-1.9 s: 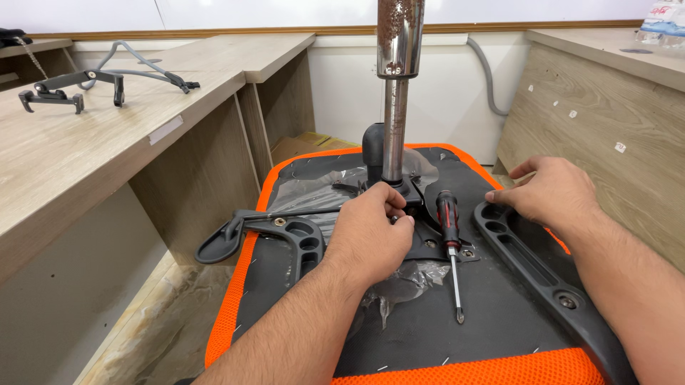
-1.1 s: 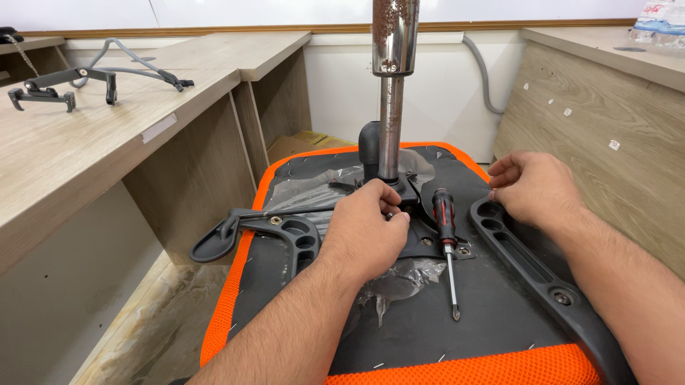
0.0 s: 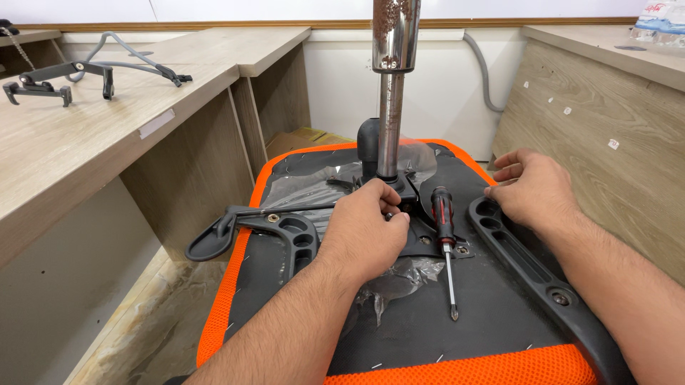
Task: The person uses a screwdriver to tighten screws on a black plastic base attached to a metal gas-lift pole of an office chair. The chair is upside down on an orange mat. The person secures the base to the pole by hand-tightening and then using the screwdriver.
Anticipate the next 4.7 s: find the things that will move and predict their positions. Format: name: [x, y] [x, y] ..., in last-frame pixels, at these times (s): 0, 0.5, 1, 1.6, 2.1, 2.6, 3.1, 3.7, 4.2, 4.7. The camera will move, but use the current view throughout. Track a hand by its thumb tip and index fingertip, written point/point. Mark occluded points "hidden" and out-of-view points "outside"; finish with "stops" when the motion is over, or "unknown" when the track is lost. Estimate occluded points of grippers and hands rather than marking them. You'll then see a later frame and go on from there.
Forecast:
right hand: [491, 194]/[502, 168] [491, 194]/[504, 173] [493, 196]/[500, 172] [491, 193]/[503, 168] [498, 194]/[500, 169] [502, 191]/[488, 171] [493, 196]/[499, 169] [488, 192]/[508, 168] [486, 196]/[496, 173] [498, 191]/[491, 172]

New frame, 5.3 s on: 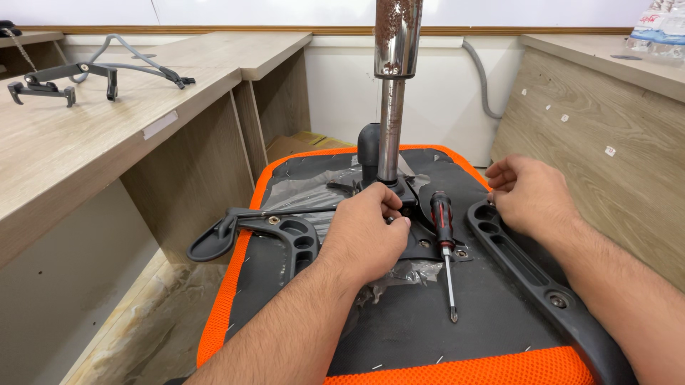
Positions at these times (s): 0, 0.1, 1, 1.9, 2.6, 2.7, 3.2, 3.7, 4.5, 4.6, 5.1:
dark metal bolt: [490, 200] [489, 200] [488, 179] [388, 180] [387, 178] [386, 181] [383, 193] [385, 192] [381, 182] [381, 183] [376, 179]
small metal washer: [389, 220] [389, 220] [389, 218] [380, 185] [381, 178] [381, 180] hidden hidden hidden hidden hidden
left hand: [403, 223]/[395, 207] [402, 223]/[395, 208] [402, 220]/[396, 206] [395, 193]/[382, 192] [391, 182]/[384, 186] [391, 187]/[383, 186] [390, 201]/[385, 183] [390, 199]/[386, 190] [385, 190]/[378, 194] [385, 190]/[378, 194] [380, 187]/[378, 196]
right hand: [496, 197]/[494, 180] [499, 198]/[484, 179] [493, 169]/[498, 160] [393, 169]/[393, 164] [404, 180]/[393, 173] [409, 175]/[391, 171] [393, 186]/[387, 180] [396, 184]/[390, 181] [393, 186]/[384, 187] stops

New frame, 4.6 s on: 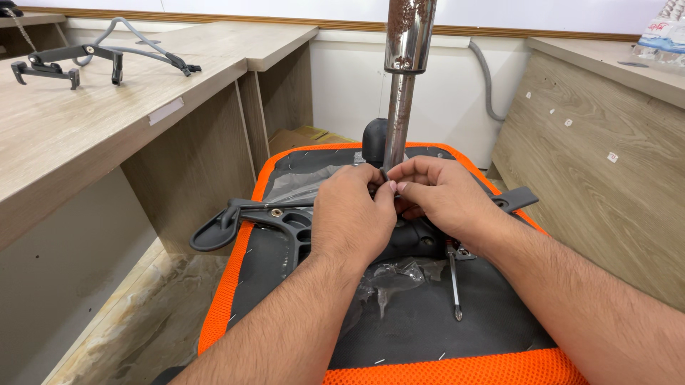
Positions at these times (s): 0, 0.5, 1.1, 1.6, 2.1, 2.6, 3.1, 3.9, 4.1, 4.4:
dark metal bolt: [385, 176] [380, 173] [390, 183] [407, 155] [423, 173] [414, 186] [405, 190] stops
screwdriver with black and red handle: [451, 251] [451, 251] [451, 251] [451, 251] [451, 251] [454, 248] [492, 256] stops
left hand: [389, 184]/[382, 188] [385, 181]/[382, 190] [377, 171]/[376, 183] [381, 198]/[392, 194] [387, 207]/[396, 194] [410, 198]/[409, 192] [400, 199]/[405, 194] [402, 195]/[404, 194] stops
right hand: [396, 182]/[387, 182] [396, 184]/[388, 185] [401, 178]/[397, 180] [419, 153]/[414, 155] [436, 156]/[427, 163] [423, 171]/[412, 183] [413, 187]/[408, 185] [425, 181]/[412, 163] [418, 184]/[412, 187] [417, 186]/[410, 183]

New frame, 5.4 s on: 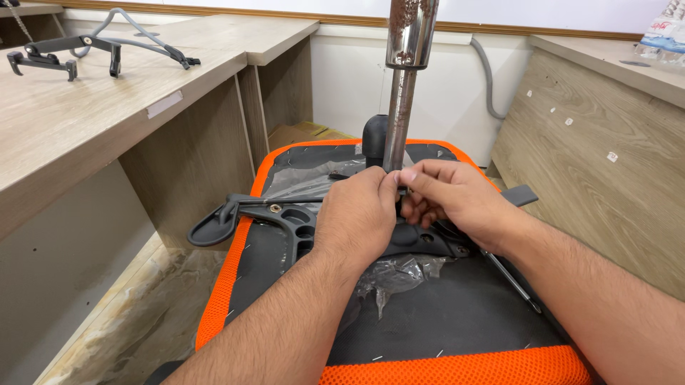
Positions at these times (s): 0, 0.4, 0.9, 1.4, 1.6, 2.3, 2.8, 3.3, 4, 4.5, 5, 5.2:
right hand: [402, 171]/[396, 190] [405, 184]/[399, 177] [403, 170]/[391, 182] [412, 162]/[400, 176] [401, 190]/[394, 164] [415, 177]/[399, 165] [409, 188]/[399, 164] [409, 164]/[394, 183] [406, 186]/[395, 166] [410, 163]/[396, 176] [398, 192]/[387, 165] [399, 178]/[390, 185]

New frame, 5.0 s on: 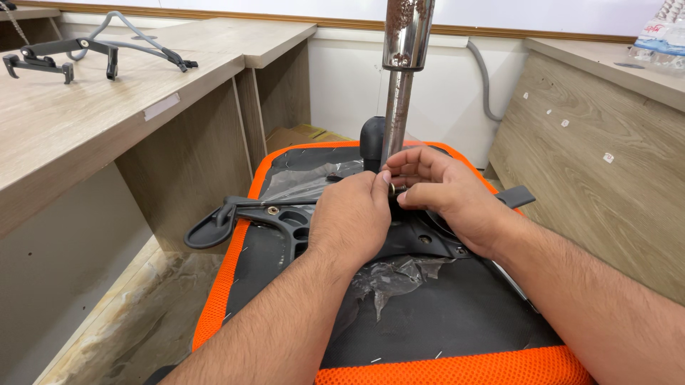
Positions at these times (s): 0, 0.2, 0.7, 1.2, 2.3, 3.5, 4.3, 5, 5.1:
right hand: [396, 193]/[385, 166] [397, 179]/[388, 186] [405, 165]/[393, 179] [397, 175]/[390, 183] [395, 176]/[395, 191] [412, 161]/[397, 179] [418, 167]/[398, 178] [409, 150]/[393, 176] [407, 173]/[400, 177]

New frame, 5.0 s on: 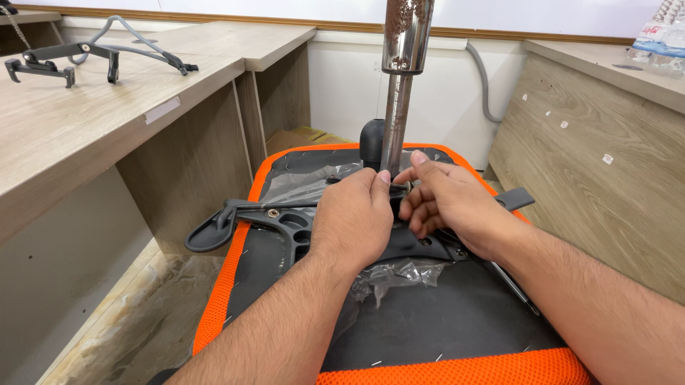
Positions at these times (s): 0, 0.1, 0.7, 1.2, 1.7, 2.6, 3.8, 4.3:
dark metal bolt: [399, 187] [396, 187] [398, 188] [400, 186] [400, 189] [396, 189] [397, 185] [382, 182]
screwdriver with black and red handle: [496, 266] [496, 266] [496, 266] [496, 266] [496, 266] [496, 266] [496, 266] [481, 253]
left hand: [382, 175]/[382, 206] [383, 172]/[382, 203] [383, 173]/[383, 206] [384, 173]/[384, 204] [384, 174]/[384, 202] [387, 174]/[386, 203] [396, 196]/[394, 197] [383, 195]/[380, 192]
right hand: [408, 154]/[392, 179] [406, 177]/[399, 180] [408, 179]/[401, 183] [411, 163]/[396, 180] [417, 176]/[403, 174] [410, 180]/[395, 185] [408, 174]/[408, 168] [447, 198]/[450, 189]

